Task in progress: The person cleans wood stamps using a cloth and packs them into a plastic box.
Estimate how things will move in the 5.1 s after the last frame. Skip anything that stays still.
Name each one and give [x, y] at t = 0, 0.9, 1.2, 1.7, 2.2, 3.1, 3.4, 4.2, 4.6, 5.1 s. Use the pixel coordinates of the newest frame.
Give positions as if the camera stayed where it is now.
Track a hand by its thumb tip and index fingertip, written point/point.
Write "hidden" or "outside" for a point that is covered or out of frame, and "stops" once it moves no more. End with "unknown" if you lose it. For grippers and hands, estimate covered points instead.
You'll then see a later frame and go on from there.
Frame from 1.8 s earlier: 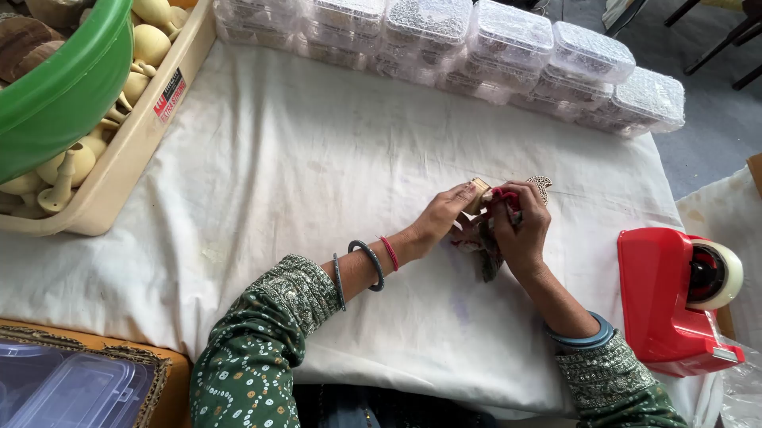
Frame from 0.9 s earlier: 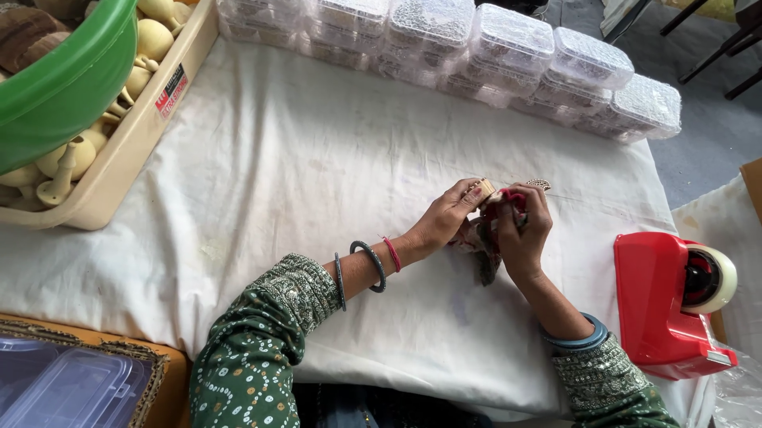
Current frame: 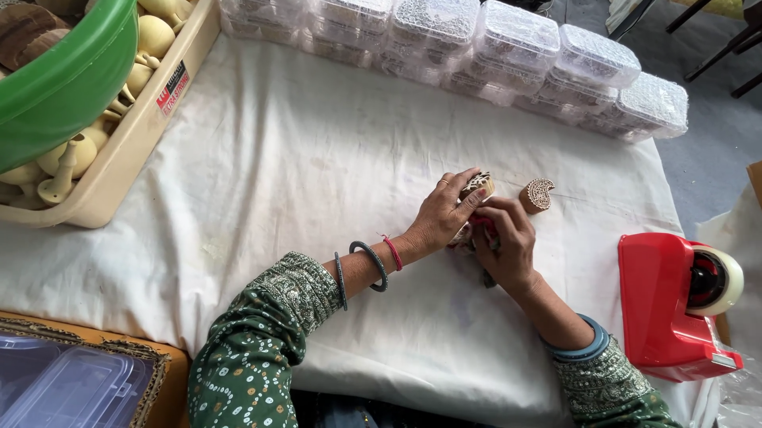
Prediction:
round wooden stamp with snowflake pattern: [477, 188] [471, 194] [477, 194] [468, 191] [470, 192] [475, 196] [473, 192] [467, 194] [467, 191] [473, 208]
red and green patterned cloth: [481, 234] [484, 235] [486, 236] [479, 234] [476, 237] [482, 240] [478, 239] [475, 242] [497, 224] [487, 240]
left hand: [483, 192]/[476, 168] [482, 187]/[486, 185] [491, 196]/[480, 188] [480, 186]/[474, 187] [478, 184]/[474, 191] [489, 198]/[477, 190] [485, 196]/[473, 187] [485, 197]/[469, 188] [477, 213]/[474, 157] [475, 227]/[485, 163]
right hand: [477, 224]/[479, 208] [485, 214]/[488, 194] [506, 205]/[507, 192] [482, 220]/[481, 207] [482, 220]/[481, 206] [501, 206]/[503, 197] [493, 212]/[494, 200] [489, 214]/[489, 202] [520, 196]/[524, 189] [485, 206]/[489, 196]

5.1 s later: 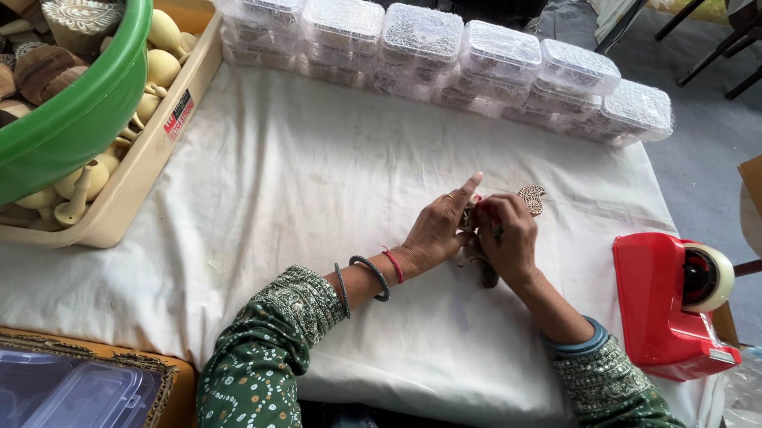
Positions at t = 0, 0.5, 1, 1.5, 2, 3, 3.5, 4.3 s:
round wooden stamp with snowflake pattern: [468, 215] [472, 219] [473, 222] [483, 212] [453, 189] [488, 189] [503, 188] [503, 188]
paisley-shaped wooden stamp: [531, 200] [531, 200] [531, 200] [531, 200] [531, 200] [534, 201] [528, 212] [503, 217]
red and green patterned cloth: [483, 246] [487, 248] [488, 248] [493, 251] [467, 262] [484, 268] [559, 228] [515, 253]
left hand: [472, 234]/[478, 171] [479, 240]/[485, 175] [477, 245]/[489, 179] [489, 242]/[491, 176] [462, 211]/[456, 166] [521, 234]/[536, 179] [510, 235]/[527, 193] [496, 235]/[510, 184]
right hand: [481, 213]/[484, 203] [490, 207]/[493, 202] [490, 205]/[494, 200] [503, 199]/[488, 197] [463, 239]/[462, 244] [468, 264]/[478, 264] [574, 205]/[574, 207] [494, 243]/[490, 234]

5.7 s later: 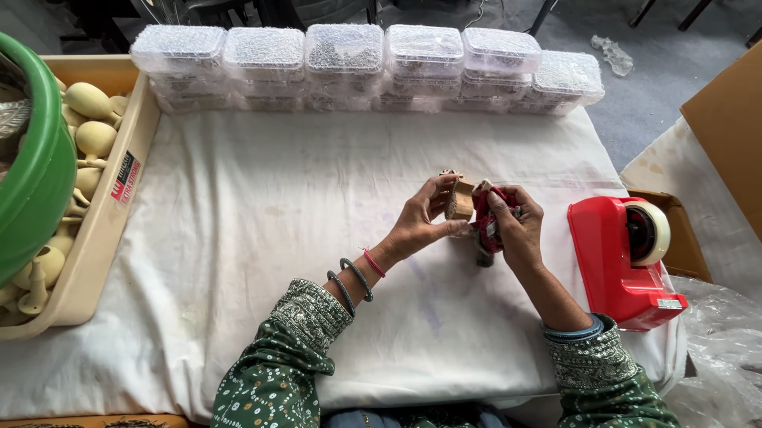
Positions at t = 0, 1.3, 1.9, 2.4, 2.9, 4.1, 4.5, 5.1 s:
red and green patterned cloth: [489, 219] [479, 234] [478, 233] [462, 247] [469, 240] [469, 240] [476, 237] [470, 247]
left hand: [466, 226]/[458, 176] [461, 211]/[468, 196] [444, 186]/[455, 186] [437, 184]/[453, 194] [454, 200]/[460, 192] [447, 193]/[462, 200] [464, 216]/[456, 170] [466, 232]/[464, 186]
right hand: [492, 194]/[488, 191] [489, 199]/[485, 196] [491, 197]/[486, 197] [456, 227]/[453, 214] [474, 207]/[474, 200] [476, 211]/[474, 199] [486, 202]/[487, 195] [471, 214]/[468, 202]

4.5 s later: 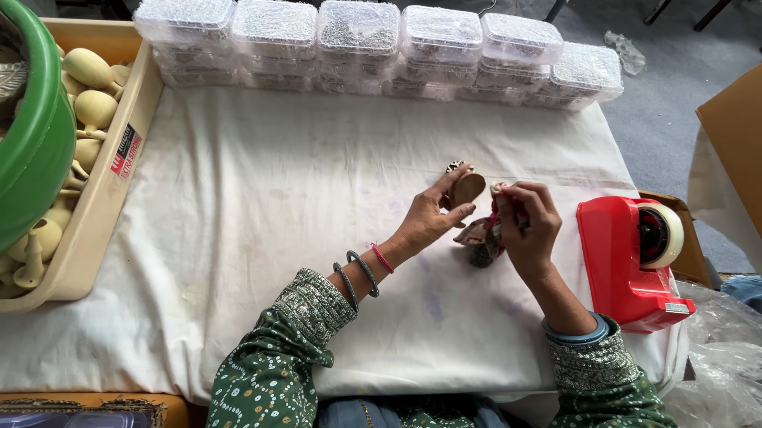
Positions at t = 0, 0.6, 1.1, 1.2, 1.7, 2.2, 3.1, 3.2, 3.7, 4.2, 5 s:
paisley-shaped wooden stamp: [466, 190] [465, 207] [463, 202] [460, 200] [460, 212] [472, 206] [458, 203] [455, 199] [470, 201] [461, 199] [468, 202]
red and green patterned cloth: [486, 233] [480, 243] [473, 236] [475, 242] [484, 234] [495, 231] [485, 238] [481, 237] [493, 235] [481, 233] [463, 250]
left hand: [475, 211]/[469, 163] [475, 227]/[476, 180] [473, 222]/[470, 178] [473, 222]/[467, 178] [466, 222]/[472, 182] [482, 231]/[482, 182] [451, 178]/[467, 189] [441, 173]/[460, 185] [470, 216]/[469, 195] [457, 203]/[449, 182] [455, 187]/[464, 198]
right hand: [498, 198]/[500, 191] [483, 209]/[480, 197] [464, 225]/[460, 212] [466, 225]/[459, 215] [475, 208]/[473, 196] [504, 192]/[503, 185] [465, 227]/[461, 219] [461, 233]/[457, 223] [491, 203]/[489, 195] [470, 221]/[465, 212] [464, 221]/[486, 175]

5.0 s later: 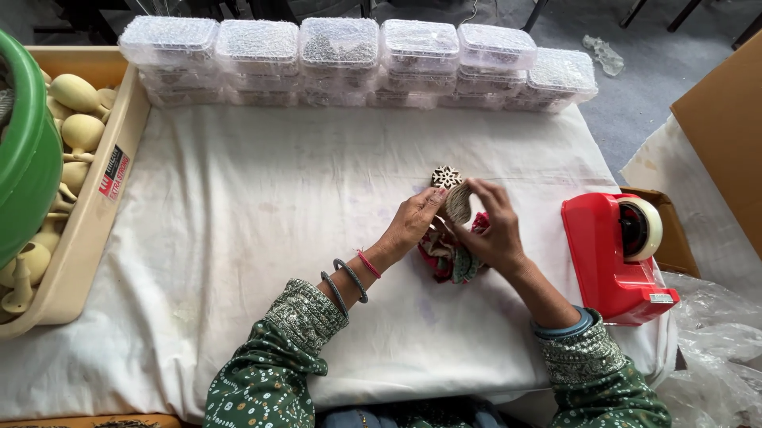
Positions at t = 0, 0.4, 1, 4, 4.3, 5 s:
paisley-shaped wooden stamp: [456, 204] [486, 178] stops
red and green patterned cloth: [454, 252] [469, 248] [468, 238] [467, 230] [459, 206] [456, 204]
clear plastic box with lid: hidden hidden hidden hidden [34, 370] [372, 239]
left hand: [442, 191]/[452, 201] [465, 238]/[453, 218] [452, 243]/[449, 221] unknown
right hand: [453, 223]/[471, 177] [481, 196]/[496, 156] [479, 208]/[476, 177] [433, 252]/[425, 215] [452, 206]/[448, 180] [454, 205]/[452, 182]

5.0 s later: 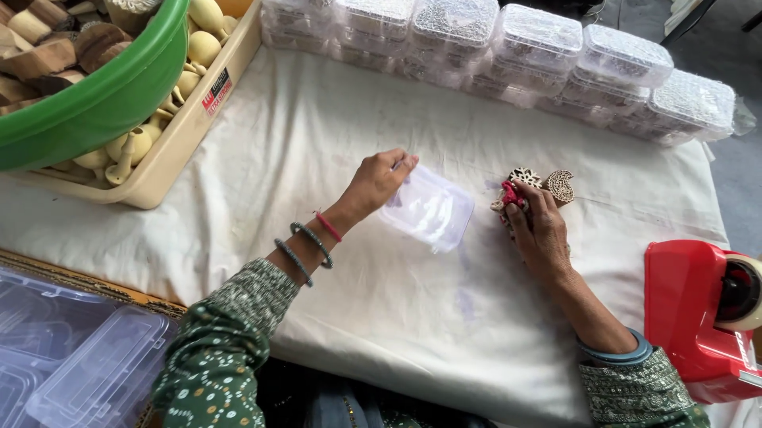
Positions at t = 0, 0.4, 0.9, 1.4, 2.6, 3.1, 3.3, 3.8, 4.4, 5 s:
red and green patterned cloth: [514, 202] [514, 202] [500, 200] [501, 195] [472, 207] [462, 210] [444, 204] [455, 195] [472, 195] [508, 212]
clear plastic box with lid: [425, 207] [435, 184] [391, 170] stops
left hand: [416, 156]/[409, 173] [419, 151]/[413, 144] [442, 191]/[432, 143] [479, 212]/[461, 162] [440, 161]/[437, 145] [429, 175]/[435, 152] [438, 166]/[419, 181] [452, 202]/[449, 198] [483, 161]/[484, 161] [486, 207]/[501, 141]
right hand: [512, 205]/[516, 182] [513, 203]/[519, 181] [507, 224]/[520, 174] [534, 173]/[520, 169] [524, 161]/[504, 162] [486, 177]/[489, 166] [450, 249]/[446, 226] [476, 236]/[481, 197] [476, 197]/[502, 156] [517, 191]/[505, 171]

